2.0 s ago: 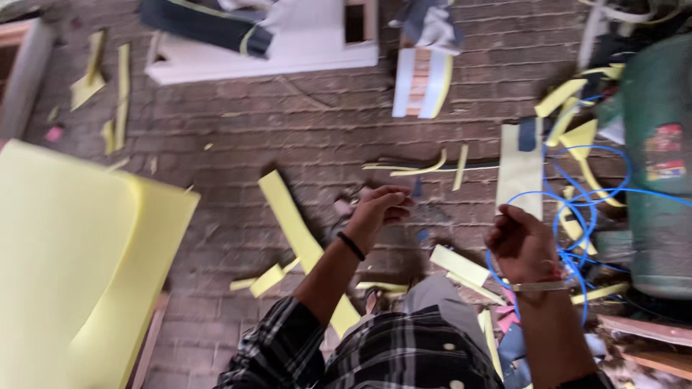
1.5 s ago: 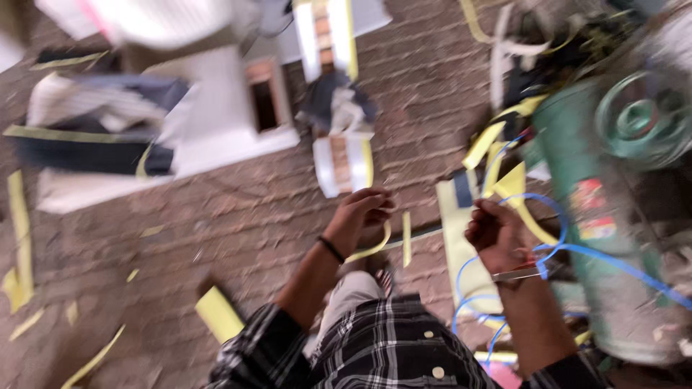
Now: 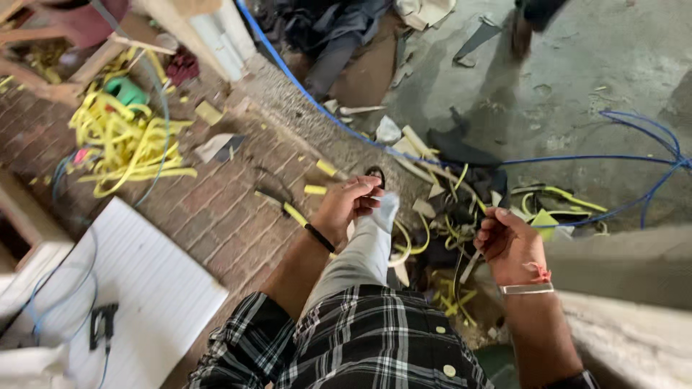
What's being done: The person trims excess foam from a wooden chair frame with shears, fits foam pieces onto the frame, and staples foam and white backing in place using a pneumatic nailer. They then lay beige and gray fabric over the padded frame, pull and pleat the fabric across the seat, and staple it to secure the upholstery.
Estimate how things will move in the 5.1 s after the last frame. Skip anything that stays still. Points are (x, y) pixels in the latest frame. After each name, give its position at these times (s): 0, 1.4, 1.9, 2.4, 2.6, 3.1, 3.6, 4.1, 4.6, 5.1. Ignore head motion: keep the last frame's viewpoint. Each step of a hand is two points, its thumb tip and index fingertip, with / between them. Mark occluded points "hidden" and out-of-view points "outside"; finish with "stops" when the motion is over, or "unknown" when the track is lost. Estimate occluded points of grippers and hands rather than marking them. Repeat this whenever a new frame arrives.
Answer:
left hand: (363, 185)/(373, 182) outside outside (245, 102)/(240, 100) (241, 177)/(238, 177) (258, 312)/(251, 315) outside outside outside outside
right hand: (501, 211)/(491, 212) outside outside (232, 23)/(236, 32) (207, 88)/(212, 95) (143, 218)/(153, 222) outside outside outside outside

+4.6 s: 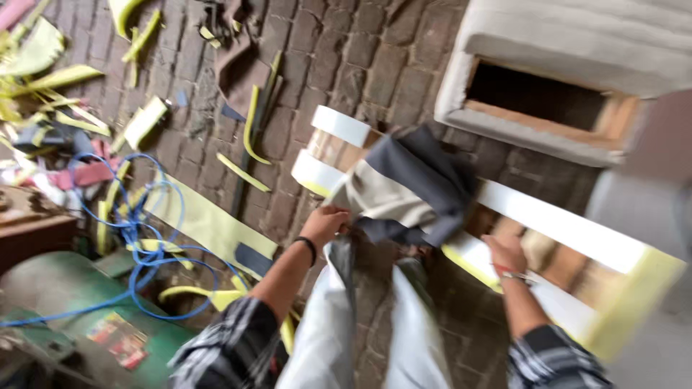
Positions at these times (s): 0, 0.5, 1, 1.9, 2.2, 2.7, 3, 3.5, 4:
foam-padded wooden chair frame: (481, 221) (467, 223) (475, 246) (474, 228) (476, 227) (465, 231) (397, 186) (173, 94) outside
beige and gray fabric panel: (389, 197) (389, 197) (389, 197) (389, 197) (389, 197) (368, 209) (264, 223) outside outside
long gray and beige fabric cover: (413, 184) (413, 184) (413, 184) (413, 184) (413, 184) (389, 192) (283, 192) outside outside
left hand: (346, 213)/(350, 212) (330, 178)/(321, 160) (324, 164)/(317, 157) (331, 158)/(323, 150) (321, 146)/(327, 155) (270, 166)/(279, 174) (152, 216)/(177, 224) outside/(6, 282) outside
right hand: (478, 229)/(495, 234) (492, 251)/(533, 256) (494, 259)/(541, 269) (503, 265)/(559, 270) (506, 269)/(556, 275) (497, 246)/(540, 238) (432, 185)/(478, 173) (184, 36)/outside outside

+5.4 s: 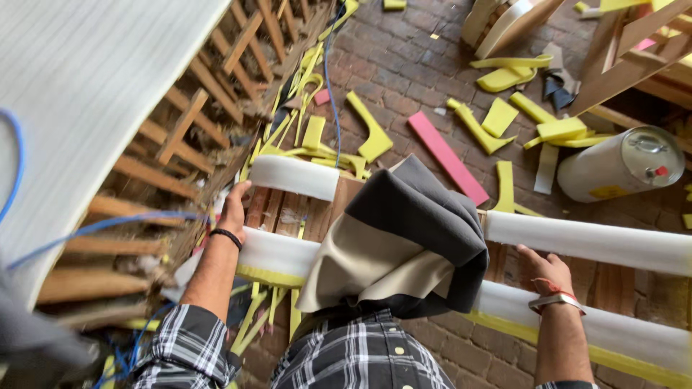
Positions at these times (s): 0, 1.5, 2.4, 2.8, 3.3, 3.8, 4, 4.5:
foam-padded wooden chair frame: (476, 259) outside outside outside outside outside outside outside
beige and gray fabric panel: (378, 259) outside outside outside outside outside outside outside
long gray and beige fabric cover: (405, 232) outside outside outside outside outside outside outside
left hand: (250, 173)/(254, 183) outside outside outside outside outside outside outside
right hand: (517, 240)/(524, 249) outside outside outside outside outside outside outside

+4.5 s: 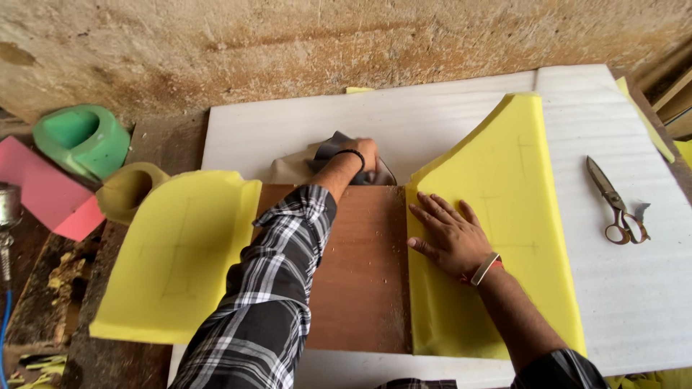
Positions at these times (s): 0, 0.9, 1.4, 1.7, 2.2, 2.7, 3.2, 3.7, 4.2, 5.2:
foam-padded wooden chair frame: (351, 254) (350, 276) (327, 272) (297, 274) (309, 282) (435, 235) (438, 234) (492, 283) (571, 310) (537, 287)
beige and gray fabric panel: (319, 162) (358, 122) (358, 122) (358, 122) (358, 122) (358, 122) (358, 122) (358, 122) (358, 122) (402, 166)
long gray and beige fabric cover: (344, 160) (369, 178) (353, 218) (353, 218) (353, 218) (353, 218) (353, 218) (353, 218) (353, 218) hidden
left hand: (378, 173)/(383, 169) (355, 232)/(354, 225) (231, 290)/(221, 275) (190, 261)/(155, 242) (160, 248)/(153, 259) (309, 334)/(283, 341) (284, 234)/(274, 218) (333, 290)/(335, 263) (412, 322)/(409, 317) (291, 195)/(296, 188)
right hand: (411, 242)/(415, 204) (393, 220)/(397, 184) (387, 226)/(383, 183) (399, 242)/(392, 195) (393, 311)/(405, 284) (521, 190)/(513, 162) (451, 295)/(478, 266) (503, 319)/(529, 285) (553, 337)/(567, 290) unknown

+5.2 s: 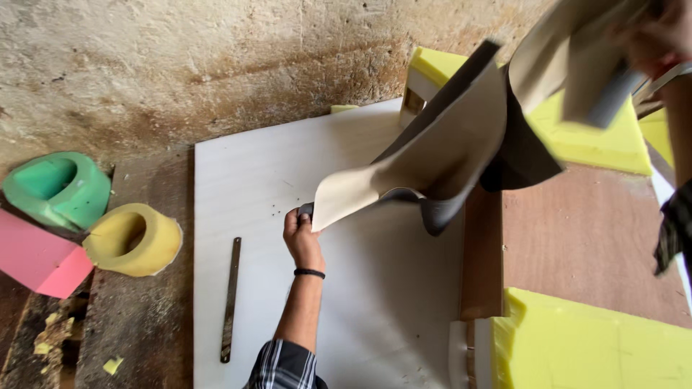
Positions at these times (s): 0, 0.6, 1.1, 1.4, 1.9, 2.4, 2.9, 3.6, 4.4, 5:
beige and gray fabric panel: (405, 168) (387, 334) outside outside (189, 337) (293, 363) (299, 368) outside outside outside
left hand: (302, 210)/(306, 202) (340, 280)/(349, 264) outside outside outside outside outside outside outside outside

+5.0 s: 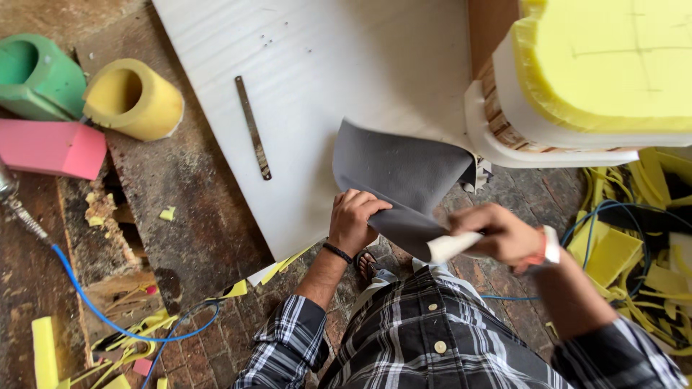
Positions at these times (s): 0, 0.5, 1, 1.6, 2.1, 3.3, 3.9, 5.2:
beige and gray fabric panel: (402, 184) (588, 225) (687, 172) (584, 46) (581, 74) (558, 67) (612, 76) (575, 55)
left hand: (379, 214)/(386, 207) (388, 169)/(388, 168) (459, 152)/(459, 152) outside (627, 128)/(655, 75) (574, 38)/outside (512, 68)/(514, 65) (551, 53)/(547, 47)
right hand: (469, 253)/(462, 252) outside outside outside outside/(667, 4) outside outside outside

